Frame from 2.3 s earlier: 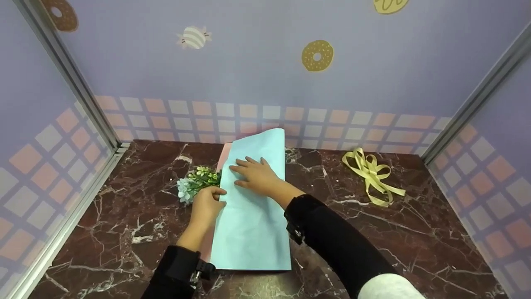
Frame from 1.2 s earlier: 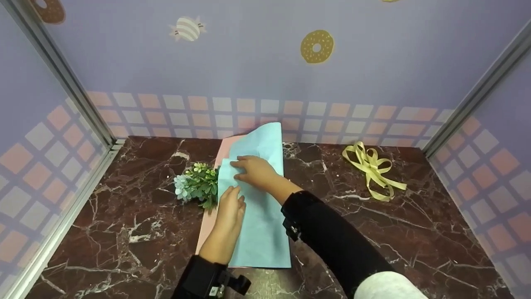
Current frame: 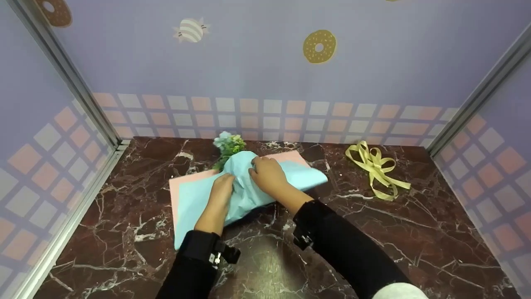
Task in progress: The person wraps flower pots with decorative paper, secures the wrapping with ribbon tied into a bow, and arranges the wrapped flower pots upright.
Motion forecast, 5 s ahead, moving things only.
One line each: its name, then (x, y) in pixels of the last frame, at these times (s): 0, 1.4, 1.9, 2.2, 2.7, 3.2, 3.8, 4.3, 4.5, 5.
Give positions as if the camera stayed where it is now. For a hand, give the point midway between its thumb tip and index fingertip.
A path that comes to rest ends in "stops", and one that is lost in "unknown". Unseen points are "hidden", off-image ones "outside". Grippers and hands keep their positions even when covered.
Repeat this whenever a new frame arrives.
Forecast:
blue and pink wrapping paper: (246, 193) (248, 187) (250, 188) (261, 189) (293, 193) stops
flower pot with blue and green flowers: (231, 149) (239, 146) (240, 146) (250, 147) (282, 149) (288, 151) stops
left hand: (230, 172) (237, 168) (240, 169) (250, 170) (282, 172) (287, 174) (282, 173) (280, 178) stops
right hand: (248, 163) (256, 162) (259, 163) (270, 165) (302, 168) (308, 173) (304, 170) stops

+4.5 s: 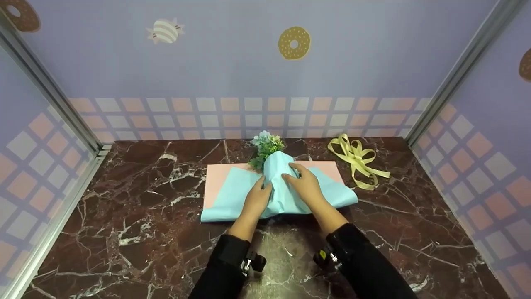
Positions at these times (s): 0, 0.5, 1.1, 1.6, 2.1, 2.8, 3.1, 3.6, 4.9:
right hand: (283, 165) (282, 165) (276, 164) (271, 168) (268, 164) (266, 165) (269, 164) (273, 163) (276, 162)

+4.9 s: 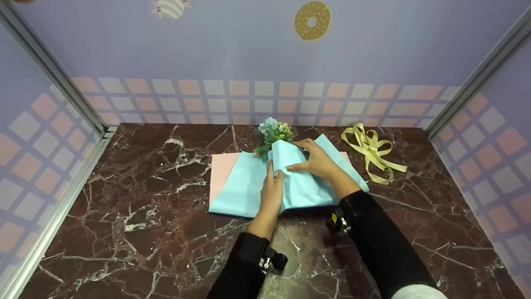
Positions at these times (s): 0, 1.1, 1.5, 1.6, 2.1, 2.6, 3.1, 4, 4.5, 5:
flower pot with blue and green flowers: (276, 134) (289, 138) (279, 138) (279, 138) (281, 139) (280, 141) (282, 142) stops
left hand: (273, 161) (273, 165) (268, 172) (266, 177) (268, 191) (264, 180) (273, 164) (268, 169) (263, 172) (250, 175)
right hand: (287, 152) (288, 158) (291, 159) (292, 159) (291, 162) (291, 163) (297, 153) (279, 166) (277, 169) (276, 171)

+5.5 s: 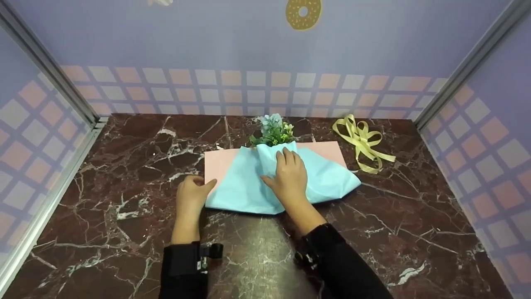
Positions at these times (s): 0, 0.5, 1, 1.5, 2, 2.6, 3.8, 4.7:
blue and pink wrapping paper: (276, 179) (276, 179) (275, 178) (275, 178) (275, 178) (278, 176) (285, 172) (291, 167)
left hand: (208, 177) (212, 194) (203, 190) (218, 183) (219, 183) (234, 172) (264, 165) (281, 161)
right hand: (267, 162) (268, 162) (268, 162) (268, 162) (269, 161) (270, 161) (284, 155) (285, 154)

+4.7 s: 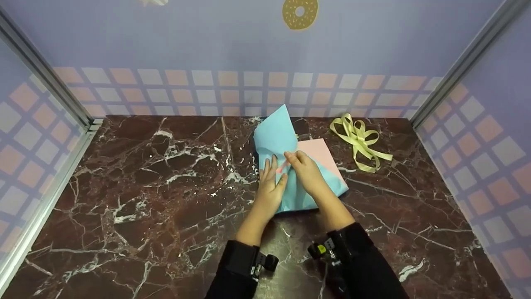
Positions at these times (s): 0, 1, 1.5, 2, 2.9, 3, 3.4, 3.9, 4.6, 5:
flower pot with blue and green flowers: hidden (274, 122) (266, 121) (262, 124) stops
left hand: (279, 162) (270, 153) (271, 152) (259, 157) stops
right hand: (284, 154) (299, 154) (299, 153) (297, 156) (300, 162) (301, 162) (300, 163) (302, 165) (311, 156) (287, 151)

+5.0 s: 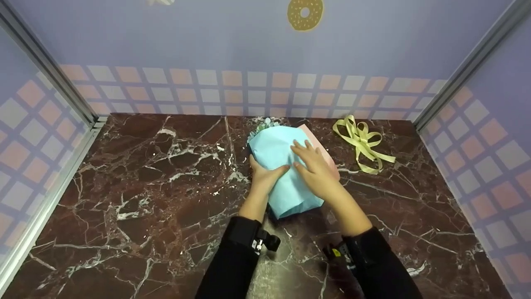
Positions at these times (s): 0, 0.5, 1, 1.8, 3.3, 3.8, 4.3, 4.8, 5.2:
right hand: (290, 151) (283, 150) (290, 149) (301, 153) (297, 149) (295, 151) (292, 149) (290, 150) (291, 159)

